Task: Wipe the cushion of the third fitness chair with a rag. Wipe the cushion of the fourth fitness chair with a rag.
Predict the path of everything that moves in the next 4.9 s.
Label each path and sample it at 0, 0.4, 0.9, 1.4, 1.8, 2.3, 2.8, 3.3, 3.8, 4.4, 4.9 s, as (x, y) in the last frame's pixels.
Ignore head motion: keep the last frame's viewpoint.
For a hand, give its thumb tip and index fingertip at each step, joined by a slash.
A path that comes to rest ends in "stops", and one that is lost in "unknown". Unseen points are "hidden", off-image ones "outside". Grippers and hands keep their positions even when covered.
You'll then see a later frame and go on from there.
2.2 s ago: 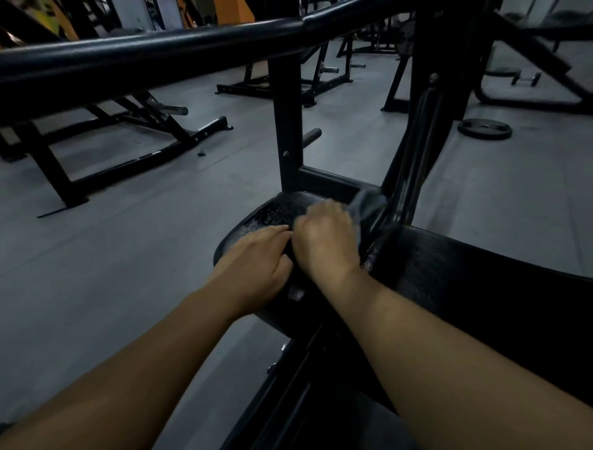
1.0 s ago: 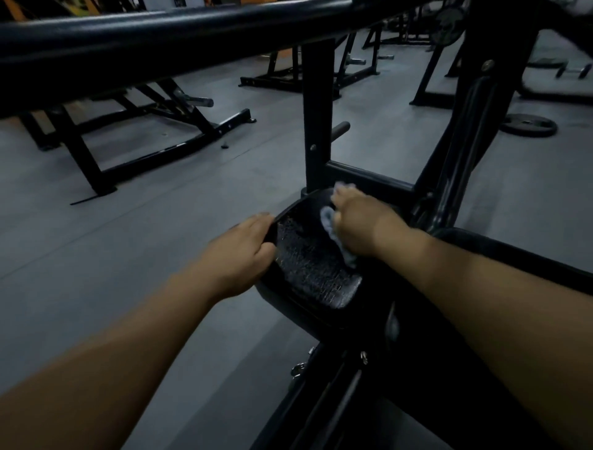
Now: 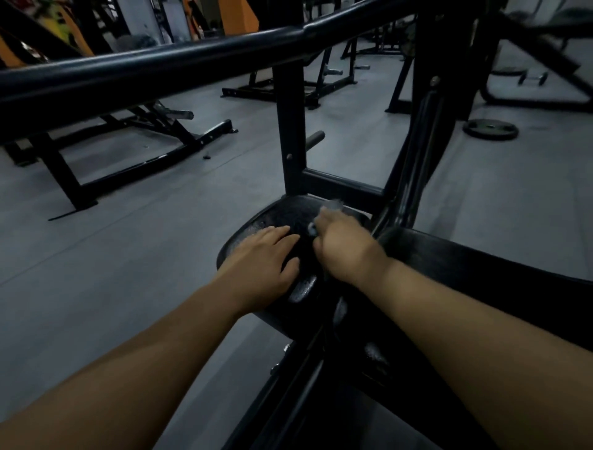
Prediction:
blue patterned rag: (322, 219) (386, 244) (486, 240) hidden hidden hidden hidden hidden hidden hidden hidden
left hand: (296, 256)/(296, 233) (352, 265)/(360, 242) (489, 242)/(479, 212) unknown
right hand: (319, 234)/(320, 229) (375, 266)/(383, 258) (492, 244)/(490, 230) unknown

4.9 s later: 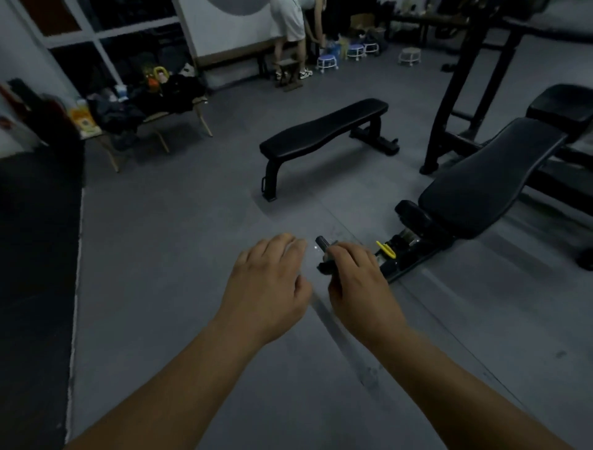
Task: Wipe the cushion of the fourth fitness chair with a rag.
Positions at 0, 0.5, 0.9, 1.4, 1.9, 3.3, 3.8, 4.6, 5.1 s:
blue patterned rag: (327, 263) (297, 149) (344, 105) (391, 69) (470, 58) (580, 80) (591, 86) (592, 92) (584, 83)
left hand: (299, 274)/(300, 244) (274, 135)/(286, 132) (323, 92)/(335, 88) (375, 54)/(390, 51) (459, 44)/(474, 42) (578, 70)/(591, 73) (576, 84)/(592, 85) (584, 84)/outside (589, 79)/(588, 80)
right hand: (338, 277)/(330, 252) (300, 159)/(302, 143) (342, 114)/(346, 101) (386, 76)/(393, 66) (460, 66)/(471, 57) (580, 79)/(584, 81) (592, 84)/outside (586, 90)/outside (592, 84)/(591, 86)

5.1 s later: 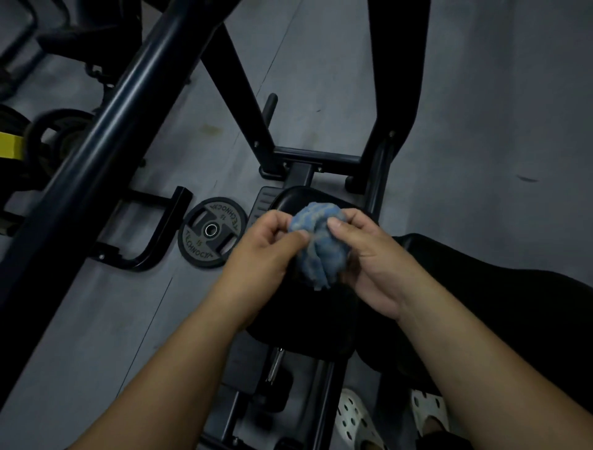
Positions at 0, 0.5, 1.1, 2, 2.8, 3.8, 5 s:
blue patterned rag: (320, 243) (299, 258) (300, 236) (325, 266) (341, 267) (476, 277) (468, 304)
left hand: (312, 234)/(304, 238) (260, 234)/(263, 229) (227, 247)/(222, 213) (275, 255)/(283, 219) (302, 269)/(310, 229) (378, 275)/(388, 238) (408, 301)/(408, 268)
right hand: (325, 223)/(324, 223) (329, 230)/(337, 187) (239, 232)/(271, 199) (291, 297)/(297, 253) (311, 299)/(310, 258) (511, 249)/(481, 238) (452, 307)/(447, 286)

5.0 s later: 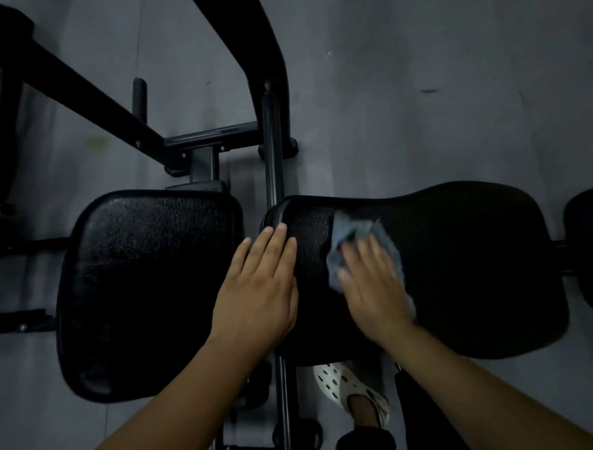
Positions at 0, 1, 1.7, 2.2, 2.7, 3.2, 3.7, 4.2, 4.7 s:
blue patterned rag: (363, 252) (395, 272) (419, 223) (443, 268) (457, 243) (448, 209) (469, 232) (525, 313) (530, 284)
left hand: (290, 279)/(286, 240) (360, 283)/(352, 254) (372, 275)/(365, 244) (409, 278)/(393, 247) (424, 266)/(406, 236) (456, 276)/(428, 230) (465, 275)/(438, 234) (480, 289)/(457, 252) (479, 294)/(458, 263)
right hand: (345, 265)/(343, 240) (368, 309)/(369, 268) (394, 239)/(401, 203) (416, 304)/(415, 267) (444, 269)/(441, 234) (440, 218)/(438, 185) (451, 254)/(443, 222) (522, 349)/(497, 315) (522, 306)/(501, 265)

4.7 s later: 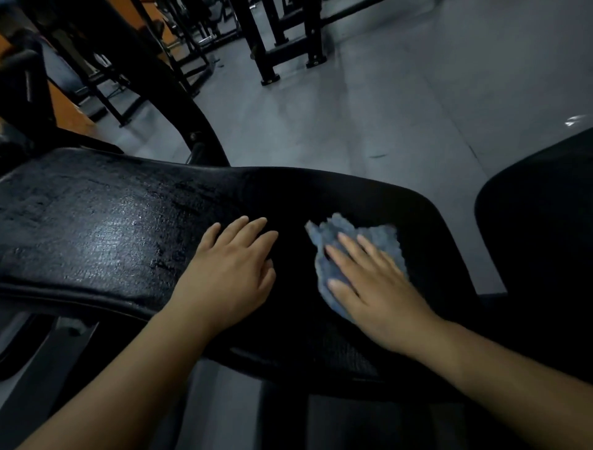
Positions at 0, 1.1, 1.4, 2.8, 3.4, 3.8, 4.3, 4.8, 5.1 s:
blue patterned rag: (356, 257) (366, 226) (357, 213) (404, 206) (415, 220) (414, 226) (447, 289) (541, 283) outside
left hand: (271, 263)/(271, 238) (331, 250)/(325, 219) (335, 249)/(327, 224) (381, 259)/(364, 233) (375, 246)/(355, 217) (378, 245)/(362, 219) (385, 261)/(376, 230) (473, 238)/(464, 221) (476, 228)/(465, 214)
right hand: (328, 280)/(325, 238) (359, 245)/(352, 210) (337, 235)/(330, 203) (385, 210)/(385, 199) (395, 225)/(414, 203) (395, 230)/(405, 206) (422, 311)/(424, 274) (566, 224)/(534, 241) outside/(579, 162)

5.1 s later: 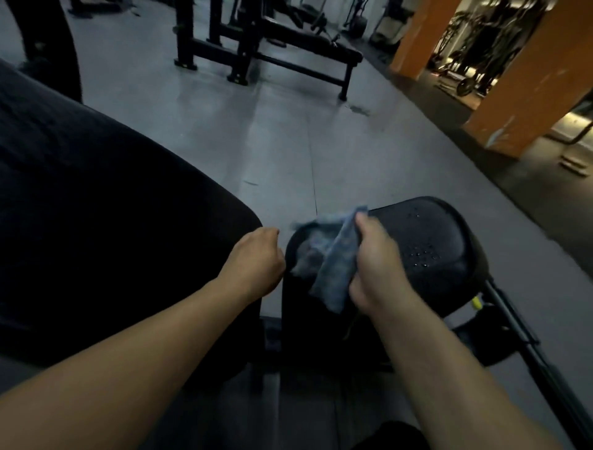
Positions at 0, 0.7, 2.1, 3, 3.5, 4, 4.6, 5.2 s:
blue patterned rag: (332, 255) (329, 236) (348, 265) (371, 211) (413, 241) (436, 242) (434, 231) (556, 282)
left hand: (273, 247)/(273, 237) (285, 280)/(284, 255) (293, 290)/(296, 252) (336, 260)/(331, 240) (370, 258)/(363, 228) (405, 264)/(394, 231) (445, 287)/(448, 220) (529, 296)/outside
right hand: (353, 212)/(333, 220) (289, 258)/(290, 239) (312, 297)/(324, 277) (340, 232)/(345, 225) (382, 266)/(378, 241) (436, 255)/(426, 226) (435, 217)/(436, 187) (527, 295)/(494, 273)

